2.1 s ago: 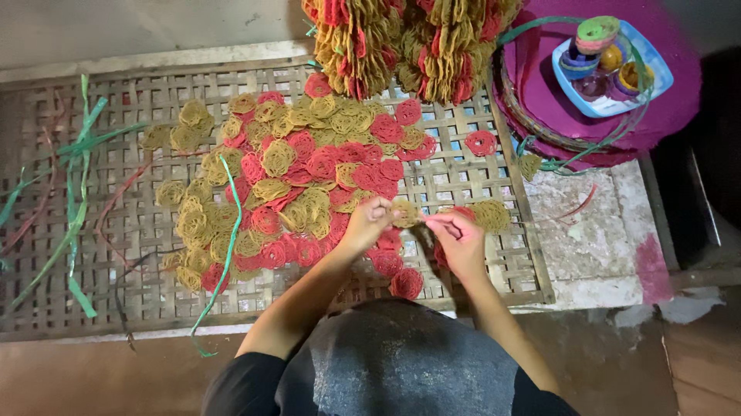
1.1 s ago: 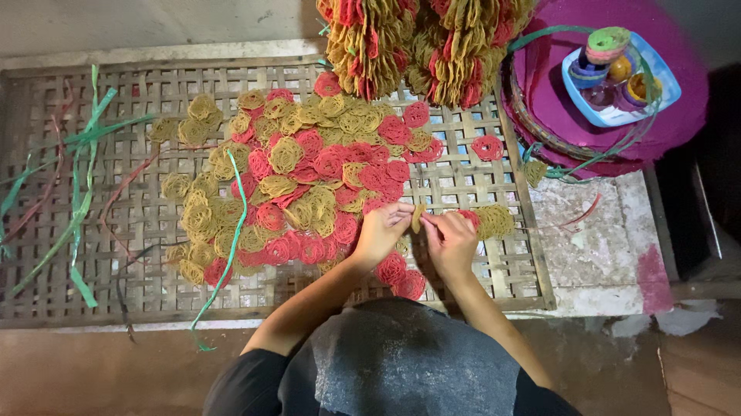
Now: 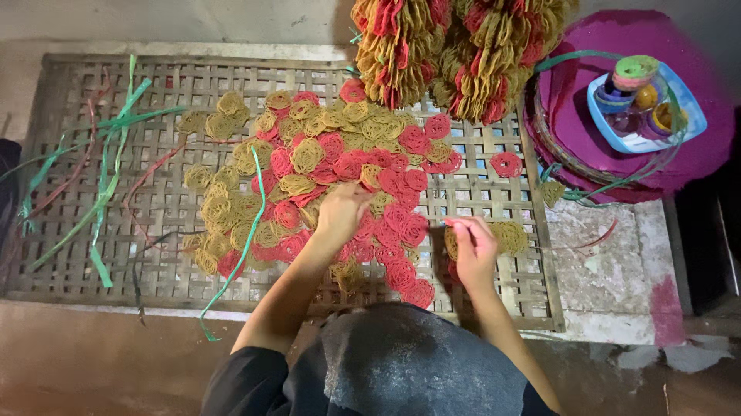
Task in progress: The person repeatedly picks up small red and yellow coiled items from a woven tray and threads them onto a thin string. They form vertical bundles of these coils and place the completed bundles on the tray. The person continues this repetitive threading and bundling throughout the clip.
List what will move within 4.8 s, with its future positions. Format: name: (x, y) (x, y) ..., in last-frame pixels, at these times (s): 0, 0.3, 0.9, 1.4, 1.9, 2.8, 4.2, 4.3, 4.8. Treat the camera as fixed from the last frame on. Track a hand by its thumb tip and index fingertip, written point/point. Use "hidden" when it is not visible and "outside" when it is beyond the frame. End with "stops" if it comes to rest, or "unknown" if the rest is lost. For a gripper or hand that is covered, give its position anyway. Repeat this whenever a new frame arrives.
yellow coil: hidden (394, 215) (417, 225) (432, 230) (453, 243) hidden hidden hidden hidden
yellow coil: (370, 177) (370, 177) (370, 177) (370, 177) (370, 177) (407, 201) (446, 245) stops
left hand: (366, 205)/(371, 194) (388, 208)/(394, 207) (412, 221)/(416, 215) (423, 226)/(429, 222) (397, 200)/(418, 187) (398, 202)/(410, 194) (440, 219)/(450, 203) (427, 216)/(434, 194) (410, 241)/(411, 218)
right hand: (458, 226)/(450, 222) (427, 230)/(429, 228) (427, 232)/(429, 229) (448, 227)/(453, 217) (466, 226)/(456, 228) (440, 225)/(439, 223) (452, 228)/(447, 224) (453, 226)/(443, 226) (458, 228)/(455, 222)

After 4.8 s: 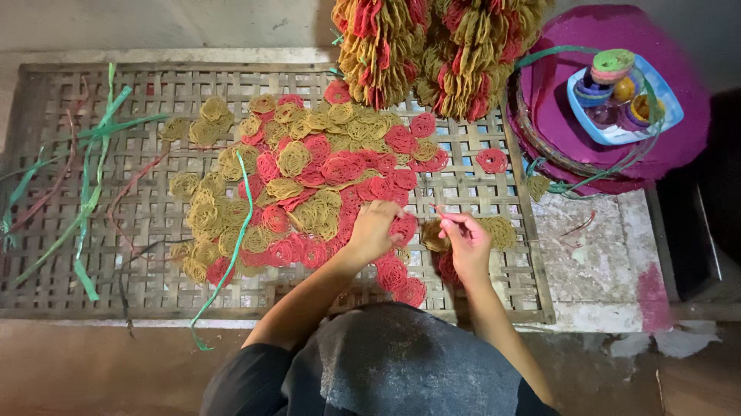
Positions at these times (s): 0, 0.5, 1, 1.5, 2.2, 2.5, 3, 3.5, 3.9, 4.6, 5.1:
red coil: hidden (401, 216) (416, 222) (428, 236) hidden hidden hidden hidden hidden hidden hidden
red coil: hidden hidden hidden hidden (395, 205) (400, 209) (415, 216) (429, 229) (431, 226) hidden hidden
yellow coil: (294, 158) (294, 158) (294, 158) (294, 158) (294, 158) (294, 158) (294, 158) (294, 158) (288, 150) (398, 203) (406, 205)
left hand: (400, 238)/(399, 215) (391, 212)/(399, 201) (404, 220)/(416, 210) (419, 214)/(431, 200) (384, 197)/(388, 192) (388, 203)/(394, 195) (404, 217)/(416, 207) (420, 205)/(426, 193) (295, 156)/(282, 129) (385, 204)/(395, 193) (395, 210)/(405, 194)
right hand: (446, 222)/(443, 217) (427, 225)/(428, 224) (422, 225)/(425, 222) (436, 223)/(432, 217) (428, 223)/(429, 221) (423, 223)/(425, 221) (422, 223)/(424, 219) (440, 219)/(434, 212) (453, 216)/(448, 210) (422, 221)/(422, 219) (420, 219)/(422, 219)

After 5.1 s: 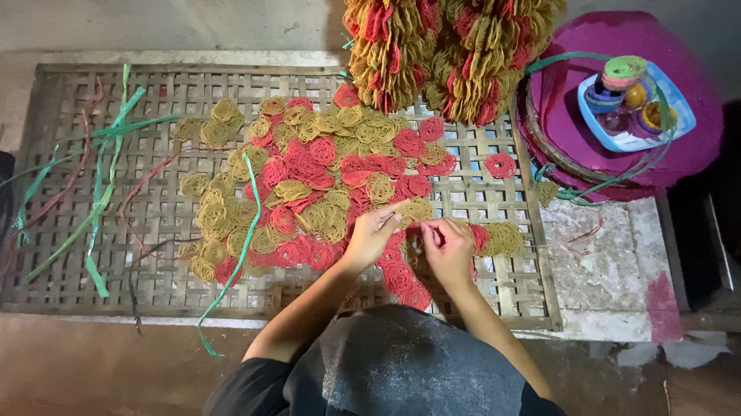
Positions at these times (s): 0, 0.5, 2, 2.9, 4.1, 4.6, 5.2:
yellow coil: (411, 211) (420, 225) hidden hidden hidden hidden hidden
yellow coil: hidden (417, 206) (414, 209) (416, 214) (428, 231) hidden hidden
yellow coil: (380, 187) (380, 187) (380, 187) (380, 187) (380, 187) (389, 188) (405, 208)
left hand: (400, 216)/(410, 201) (412, 222)/(420, 214) (402, 204)/(412, 197) (409, 214)/(424, 209) (392, 198)/(398, 177) (378, 189)/(385, 179) (393, 212)/(399, 203)
right hand: (424, 226)/(426, 225) (439, 224)/(440, 214) (433, 224)/(431, 220) (429, 222)/(429, 222) (441, 223)/(434, 216) (419, 221)/(416, 215) (417, 214)/(418, 212)

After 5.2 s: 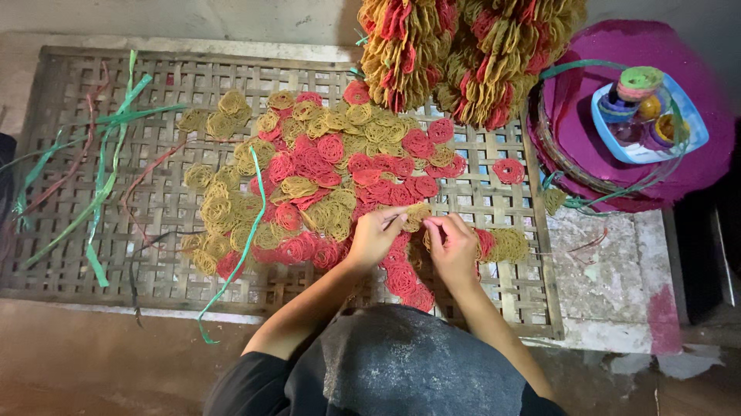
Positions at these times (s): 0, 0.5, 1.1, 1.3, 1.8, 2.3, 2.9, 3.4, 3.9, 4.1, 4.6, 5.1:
yellow coil: (416, 215) (417, 218) (425, 222) (433, 231) (434, 236) hidden hidden hidden hidden hidden hidden hidden
yellow coil: hidden hidden hidden hidden hidden hidden hidden (396, 217) (413, 225) (427, 230) (424, 235) hidden
left hand: (403, 218)/(409, 209) (406, 222)/(411, 211) (415, 222)/(421, 215) (417, 222)/(424, 218) (380, 206)/(391, 188) (342, 204)/(344, 181) (334, 207)/(333, 199) (385, 214)/(398, 209) (406, 226)/(411, 218) (411, 224)/(416, 220) (336, 219)/(342, 191) (335, 205)/(343, 194)
right hand: (429, 222)/(429, 220) (427, 222)/(428, 220) (429, 227)/(431, 210) (445, 234)/(437, 220) (446, 223)/(438, 220) (422, 224)/(419, 218) (415, 229)/(413, 225) (410, 230)/(413, 230) (417, 230)/(419, 227) (444, 225)/(447, 208) (435, 221)/(427, 224) (410, 229)/(407, 229)

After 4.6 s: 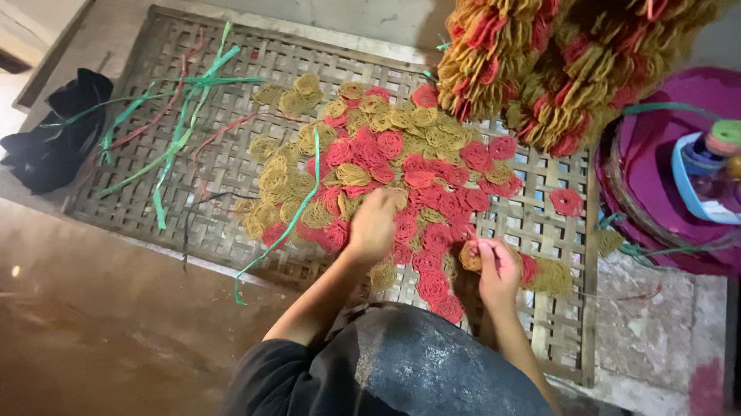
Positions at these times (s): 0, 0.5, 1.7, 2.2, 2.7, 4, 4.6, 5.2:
yellow coil: (395, 198) (396, 210) (469, 261) hidden hidden hidden hidden hidden
yellow coil: hidden hidden hidden hidden (427, 236) (439, 243) (444, 246) (451, 250)
left hand: (387, 221)/(397, 196) (388, 207)/(397, 199) (470, 245)/(483, 238) (380, 229)/(382, 211) (415, 231)/(429, 229) (439, 247)/(448, 231) (437, 250)/(449, 231) (436, 251)/(453, 234)
right hand: (484, 244)/(475, 245) (458, 246)/(454, 246) (477, 251)/(476, 241) (467, 245)/(465, 237) (451, 250)/(454, 250) (457, 252)/(461, 250) stops

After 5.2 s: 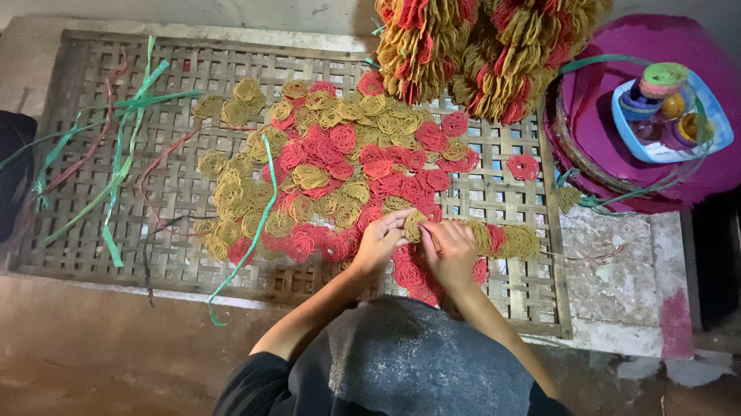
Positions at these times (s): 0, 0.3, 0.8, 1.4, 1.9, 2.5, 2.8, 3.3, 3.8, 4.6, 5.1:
yellow coil: (415, 226) (417, 227) (433, 237) hidden hidden hidden hidden hidden hidden hidden hidden
yellow coil: hidden hidden hidden hidden (399, 217) (401, 216) (402, 216) (409, 221) (425, 227) (434, 241) (433, 234)
left hand: (401, 229)/(415, 211) (412, 228)/(420, 215) (430, 224)/(436, 221) (324, 196)/(327, 187) (385, 212)/(401, 206) (392, 213)/(405, 205) (395, 214)/(406, 204) (404, 223)/(414, 210) (414, 228)/(422, 219) (426, 227)/(432, 223) (393, 228)/(416, 212)
right hand: (423, 230)/(425, 225) (424, 230)/(428, 227) (447, 230)/(450, 211) (436, 220)/(430, 217) (418, 228)/(419, 226) (416, 225)/(419, 225) (415, 225)/(417, 226) (415, 226)/(418, 226) (426, 230)/(428, 231) (436, 239)/(440, 221) (445, 224)/(440, 218)

